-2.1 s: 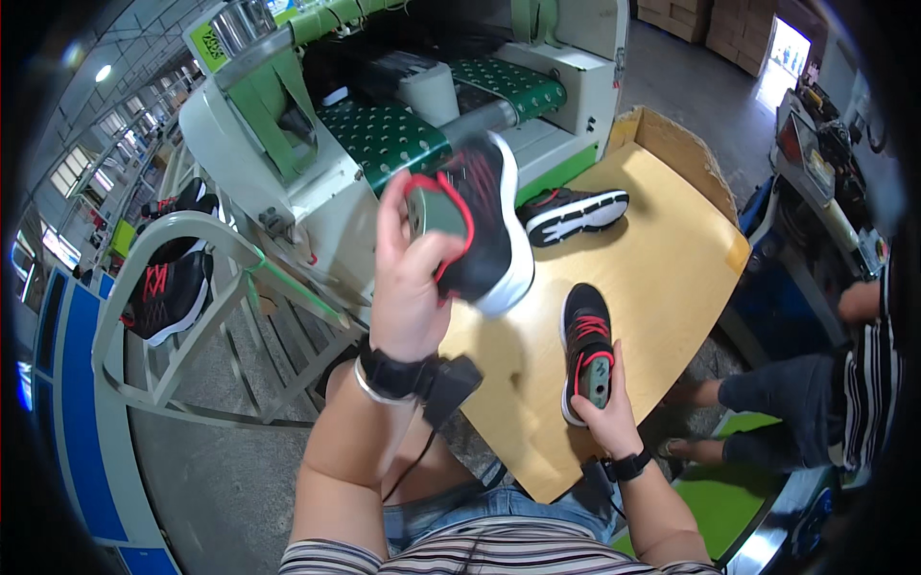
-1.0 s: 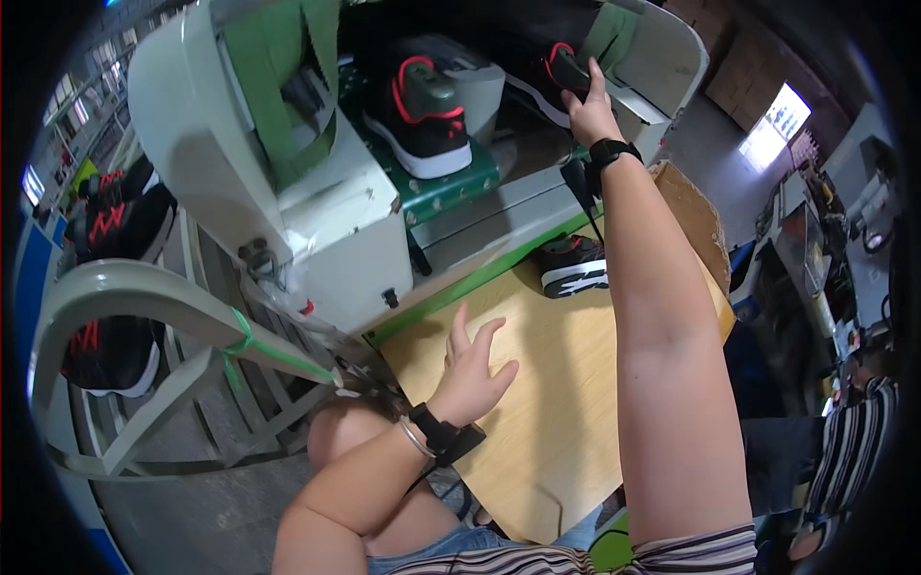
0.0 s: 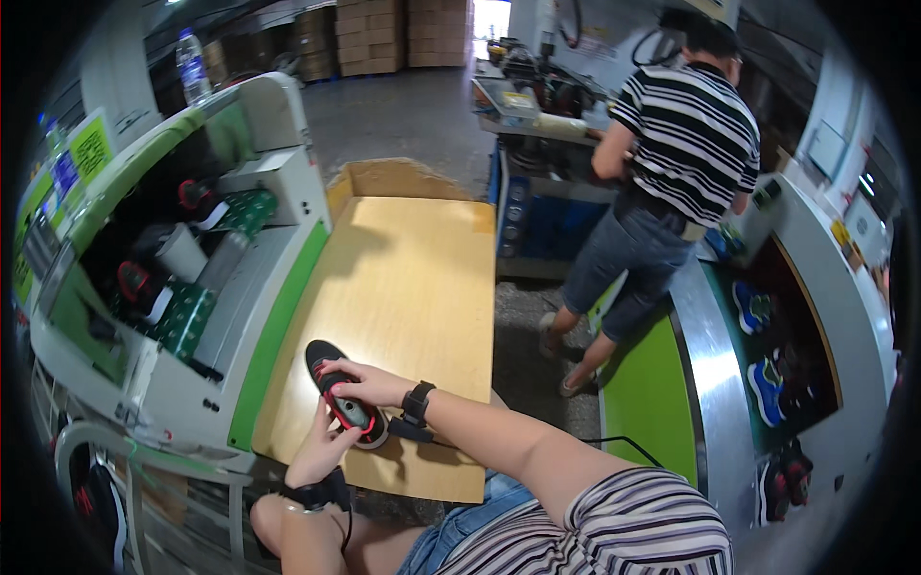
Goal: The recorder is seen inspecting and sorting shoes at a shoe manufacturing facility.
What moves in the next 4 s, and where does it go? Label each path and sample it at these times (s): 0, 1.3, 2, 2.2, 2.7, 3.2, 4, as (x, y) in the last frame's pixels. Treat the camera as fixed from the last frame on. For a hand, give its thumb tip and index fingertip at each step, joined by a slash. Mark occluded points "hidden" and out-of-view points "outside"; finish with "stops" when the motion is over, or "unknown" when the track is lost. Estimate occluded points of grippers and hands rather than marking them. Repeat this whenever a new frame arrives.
black sneaker with red laces: (343, 392) (328, 401) (351, 407) (347, 412) (358, 410) (362, 447) (345, 411)
black sneaker with red laces: hidden (325, 265) (337, 245) (349, 236) (405, 320) (257, 375) (158, 317)
left hand: (353, 429)/(325, 391) (317, 401)/(310, 391) (312, 396)/(303, 382) (315, 389)/(307, 376) (338, 389)/(328, 374) (263, 387)/(309, 347) (176, 335)/(196, 308)
right hand: (333, 392)/(321, 374) (353, 431)/(328, 400) (323, 302)/(313, 272) (367, 277)/(362, 229) (432, 329)/(433, 302) (373, 401)/(352, 339) (388, 448)/(373, 398)

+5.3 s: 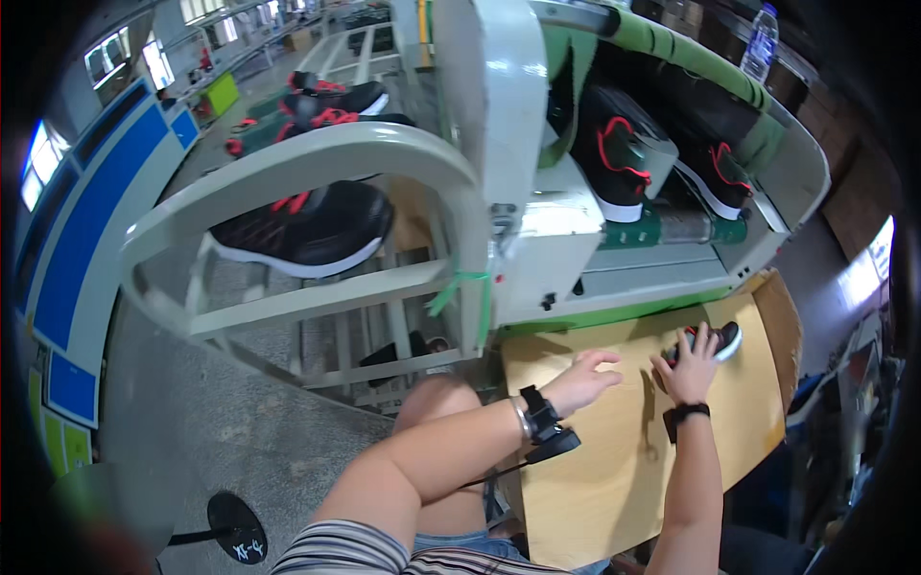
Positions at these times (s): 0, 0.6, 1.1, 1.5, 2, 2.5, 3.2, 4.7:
black sneaker with red laces: (705, 345) (621, 414) (600, 422) (596, 418) (596, 427) (586, 425) stops
left hand: (612, 372)/(609, 357) (622, 376)/(612, 344) (605, 390)/(601, 354) (603, 387)/(600, 353) (603, 392)/(600, 358) (616, 425)/(615, 381) (620, 465)/(630, 422) (621, 465)/(628, 426)
right hand: (661, 361)/(686, 329) (614, 463)/(650, 428) (594, 466)/(625, 438) (594, 464)/(625, 436) (593, 468)/(623, 442) stops

